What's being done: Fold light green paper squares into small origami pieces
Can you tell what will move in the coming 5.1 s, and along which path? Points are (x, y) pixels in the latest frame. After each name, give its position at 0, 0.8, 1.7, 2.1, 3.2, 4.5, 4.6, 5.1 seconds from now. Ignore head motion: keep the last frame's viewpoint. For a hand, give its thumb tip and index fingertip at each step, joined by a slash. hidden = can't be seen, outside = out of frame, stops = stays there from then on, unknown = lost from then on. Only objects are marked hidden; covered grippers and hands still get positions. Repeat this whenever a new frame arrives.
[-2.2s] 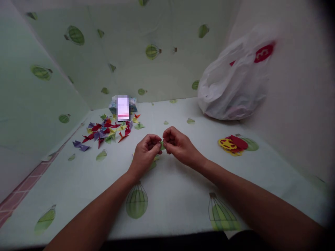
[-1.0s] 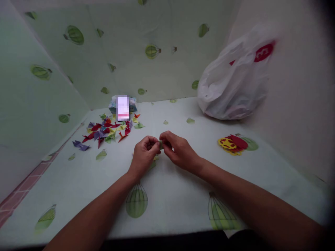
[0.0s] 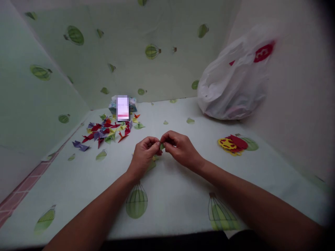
light green origami piece: (162, 146) (161, 144) (160, 142) (160, 143) (160, 143) (160, 140) stops

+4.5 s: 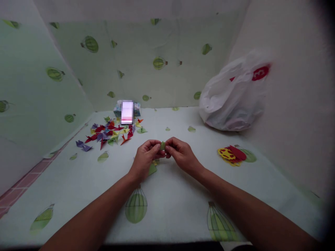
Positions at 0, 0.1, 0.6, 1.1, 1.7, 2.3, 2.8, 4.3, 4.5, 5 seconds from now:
left hand: (162, 144)/(161, 144) (162, 144)/(160, 144) (163, 146)/(160, 143) (165, 149)/(161, 146) (167, 150)/(163, 146) (166, 149)/(160, 148) (162, 145)/(160, 147) (162, 145)/(160, 146) (164, 146)/(161, 148) (163, 148)/(162, 148)

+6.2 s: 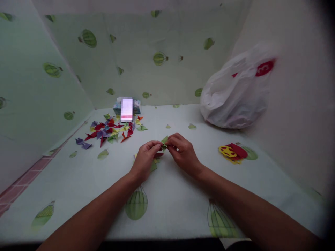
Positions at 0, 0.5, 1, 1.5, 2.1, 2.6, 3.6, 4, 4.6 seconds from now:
light green origami piece: (164, 143) (165, 143) (165, 143) (164, 143) (164, 145) (164, 144) (158, 143) (138, 136) (134, 138)
left hand: (163, 144)/(164, 145) (164, 144)/(164, 147) (163, 144)/(164, 146) (165, 144)/(164, 146) (162, 143)/(163, 145) (161, 143)/(163, 145) (160, 143)/(157, 140) (139, 137)/(139, 135) (133, 139)/(134, 138)

